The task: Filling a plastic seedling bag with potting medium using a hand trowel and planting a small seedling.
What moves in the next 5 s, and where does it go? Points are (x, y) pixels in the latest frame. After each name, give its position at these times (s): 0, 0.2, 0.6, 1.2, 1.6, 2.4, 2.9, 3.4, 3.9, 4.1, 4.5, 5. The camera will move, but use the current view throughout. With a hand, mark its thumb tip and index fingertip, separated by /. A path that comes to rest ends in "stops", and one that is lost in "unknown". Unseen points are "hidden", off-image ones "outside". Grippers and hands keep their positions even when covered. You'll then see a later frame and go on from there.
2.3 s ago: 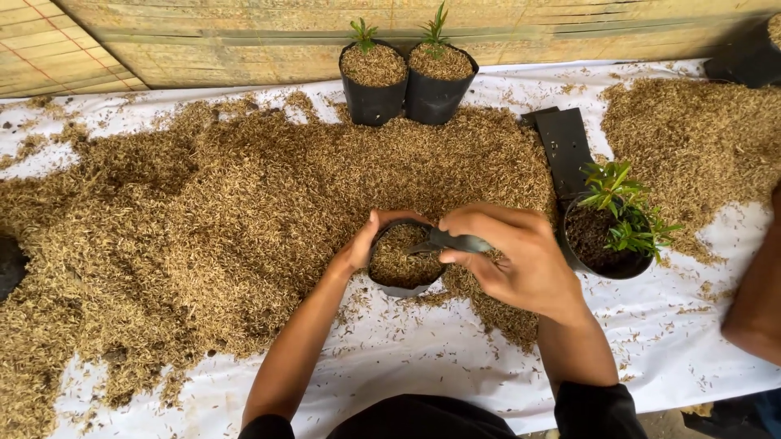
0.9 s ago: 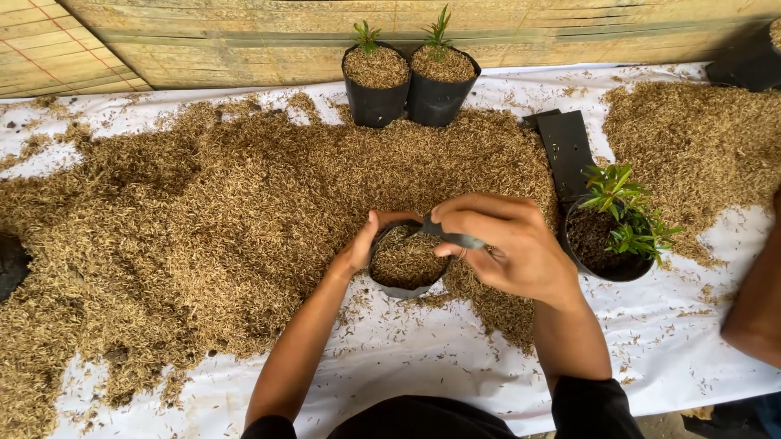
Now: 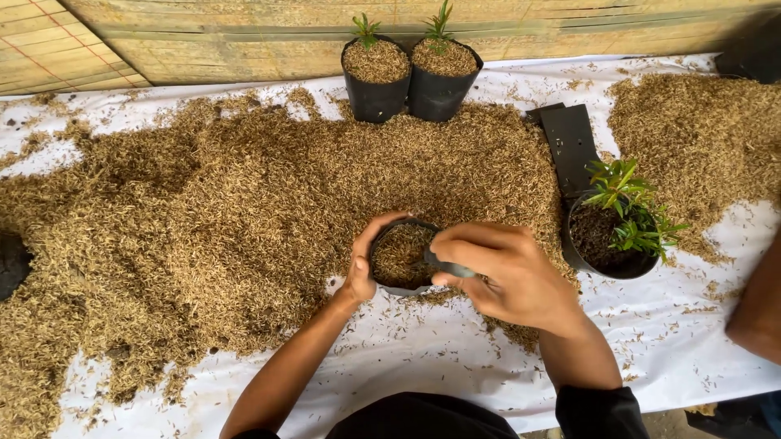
black hand trowel: (434, 260) (434, 272) (420, 273) (403, 251) (429, 236) (437, 263) (460, 176) (381, 178) (441, 189) (467, 216) (455, 251) (503, 242)
left hand: (358, 263)/(411, 218) (357, 263)/(408, 219) (354, 260)/(402, 217) (356, 260)/(403, 220) (357, 252)/(406, 218) (356, 238)/(412, 220) (365, 265)/(370, 239) (359, 231)/(356, 225) (355, 222)/(369, 223) (351, 228)/(388, 217) (356, 226)/(413, 215) (357, 232)/(409, 216)
right hand: (444, 270)/(428, 264) (443, 285)/(428, 283) (435, 282)/(419, 281) (422, 260)/(399, 254) (440, 249)/(421, 239) (445, 276)/(440, 264) (474, 177)/(491, 172) (391, 186)/(390, 180) (463, 198)/(460, 191) (492, 226)/(487, 219) (482, 258)/(477, 252) (525, 242)/(527, 236)

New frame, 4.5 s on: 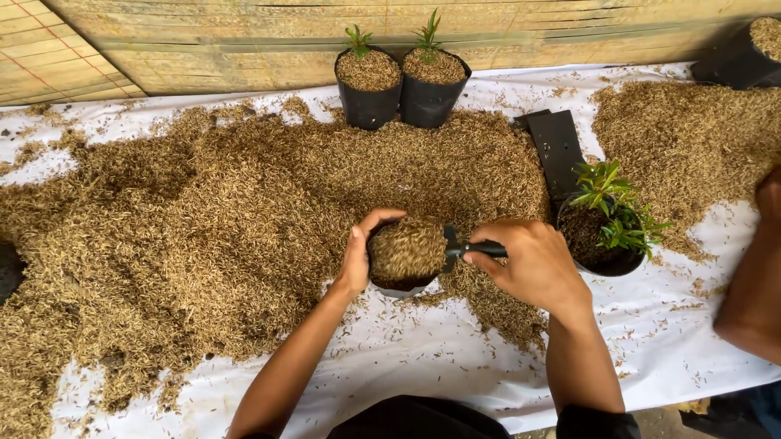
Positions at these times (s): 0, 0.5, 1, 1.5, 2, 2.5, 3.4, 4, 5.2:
black hand trowel: (449, 249) (494, 238) (420, 185) (394, 181) (477, 215) (426, 236) (422, 253) (402, 245) (443, 241)
left hand: (352, 226)/(408, 216) (353, 231)/(404, 217) (352, 249)/(356, 250) (322, 208)/(333, 212) (356, 222)/(398, 220) (343, 228)/(403, 219) (360, 218)/(416, 222) (359, 214)/(410, 217) (367, 211)/(428, 222)
right hand: (475, 255)/(470, 250) (515, 238)/(518, 232) (438, 188)/(435, 181) (418, 186)/(409, 175) (483, 223)/(490, 205) (430, 251)/(430, 236) (427, 265)/(420, 258) (409, 253)/(384, 250) (446, 251)/(437, 242)

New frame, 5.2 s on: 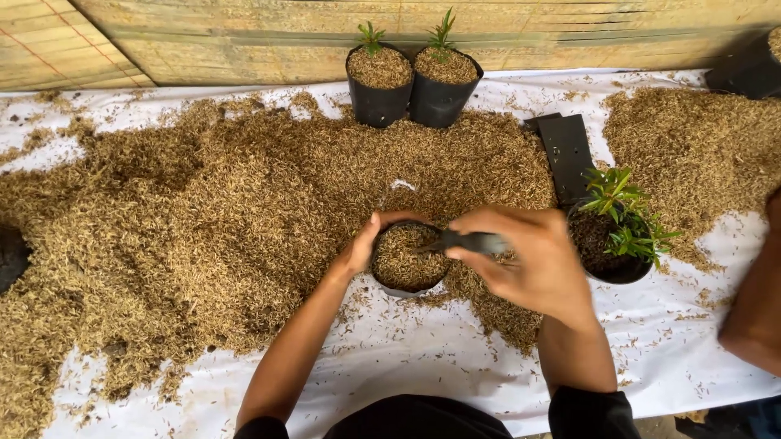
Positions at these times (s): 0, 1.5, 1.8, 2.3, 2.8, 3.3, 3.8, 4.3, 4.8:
black hand trowel: (454, 241) (400, 168) (375, 176) (459, 195) (469, 222) (443, 251) (440, 242) (444, 234) (430, 231)
left hand: (375, 209)/(435, 221) (358, 232)/(363, 223) (355, 221)/(358, 219) (344, 200)/(371, 207) (362, 221)/(414, 216) (356, 227)/(414, 214) (419, 301)/(384, 213) (408, 303)/(382, 211) (362, 242)/(416, 209)
right hand: (456, 252)/(448, 242) (406, 176)/(407, 168) (390, 184)/(388, 176) (486, 197)/(476, 187) (467, 234)/(472, 212) (444, 265)/(444, 255) (437, 256)/(438, 238) (445, 250)/(452, 232) (430, 246)/(424, 230)

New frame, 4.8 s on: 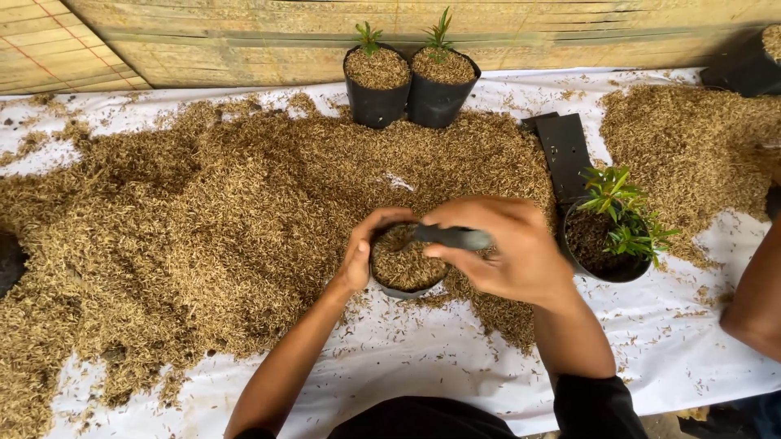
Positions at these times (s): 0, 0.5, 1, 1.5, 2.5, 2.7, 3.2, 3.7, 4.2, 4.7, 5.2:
black hand trowel: (432, 234) (436, 263) (438, 247) (429, 243) (423, 254) (417, 234) (430, 242) (432, 244) (441, 236) (450, 195) (454, 214)
left hand: (363, 244)/(416, 211) (426, 308)/(385, 214) (417, 295)/(379, 216) (424, 289)/(382, 210) (428, 290)/(383, 213) (431, 289)/(385, 216) (432, 291)/(388, 217) (427, 288)/(384, 217) (389, 263)/(391, 230) (407, 249)/(408, 257) (409, 248)/(410, 259)
right hand: (432, 249)/(427, 233) (433, 272)/(426, 257) (436, 259)/(435, 248) (431, 258)/(426, 244) (425, 263)/(414, 259) (417, 240)/(421, 232) (433, 254)/(429, 241) (427, 259)/(422, 251) (440, 248)/(441, 234) (458, 196)/(476, 192) (527, 211)/(532, 211)

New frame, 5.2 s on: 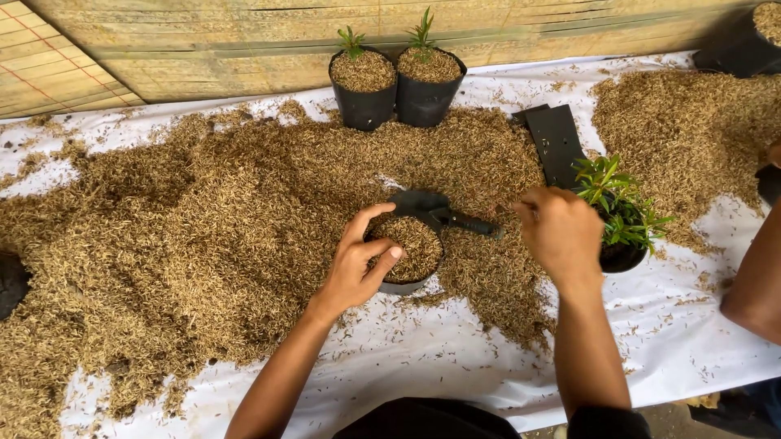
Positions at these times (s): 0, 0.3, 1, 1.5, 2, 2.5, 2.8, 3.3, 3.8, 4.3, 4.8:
black hand trowel: (442, 213) (442, 213) (442, 213) (442, 213) (442, 213) (442, 213) (442, 213) (442, 213) (443, 216) (451, 192) (495, 223)
small green seedling: (603, 180) (603, 180) (597, 184) (560, 207) (430, 211) (424, 208) (417, 204) (401, 213) (400, 231) (393, 221) (382, 213)
left hand: (398, 250)/(401, 260) (402, 252)/(400, 261) (392, 247)/(399, 258) (402, 251)/(394, 265) (396, 263)/(396, 263) (396, 274)/(395, 266) (409, 243)/(397, 223) (409, 223)/(407, 216) (387, 243)/(397, 233) (388, 237)/(393, 232) (381, 235)/(388, 217)
right hand: (517, 206)/(522, 207) (575, 221)/(586, 221) (574, 208)/(583, 210) (525, 216)/(529, 209) (418, 236)/(415, 233) (419, 235)/(419, 235) (410, 229)/(415, 235) (423, 229)/(412, 221) (479, 230)/(474, 222) (462, 196)/(467, 181) (490, 242)/(497, 226)

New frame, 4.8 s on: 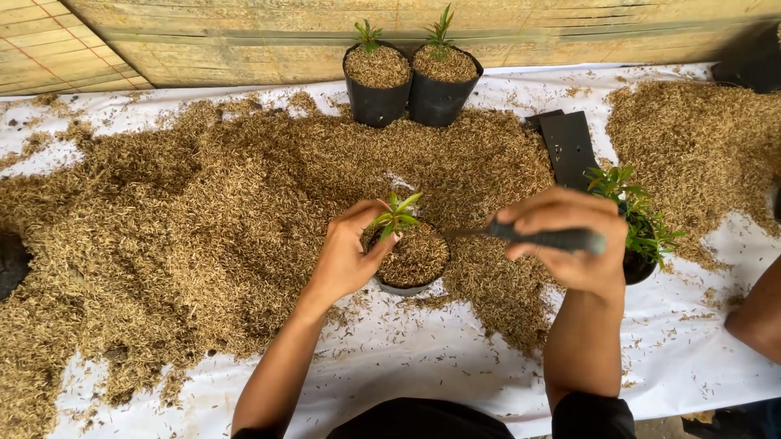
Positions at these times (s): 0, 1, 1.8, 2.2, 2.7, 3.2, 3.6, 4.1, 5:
black hand trowel: (510, 232) (446, 271) (447, 269) (461, 247) (458, 219) (468, 206) (468, 212) (476, 221) (449, 248)
small green seedling: (397, 216) (389, 208) (391, 209) (368, 231) (411, 249) (406, 237) (409, 236) (412, 228) (412, 226)
left hand: (390, 236)/(398, 218) (389, 233)/(401, 210) (398, 227)/(410, 206) (385, 243)/(388, 229) (403, 250)/(399, 253) (397, 247)/(396, 247) (396, 247)/(398, 247) (401, 244)/(401, 241) (407, 247)/(408, 236)
right hand: (504, 251)/(512, 235) (467, 284)/(461, 291) (487, 304)/(462, 290) (463, 262)/(463, 257) (463, 221)/(466, 204) (478, 213)/(482, 199) (475, 219)/(482, 205) (480, 226)/(487, 213) (451, 238)/(466, 240)

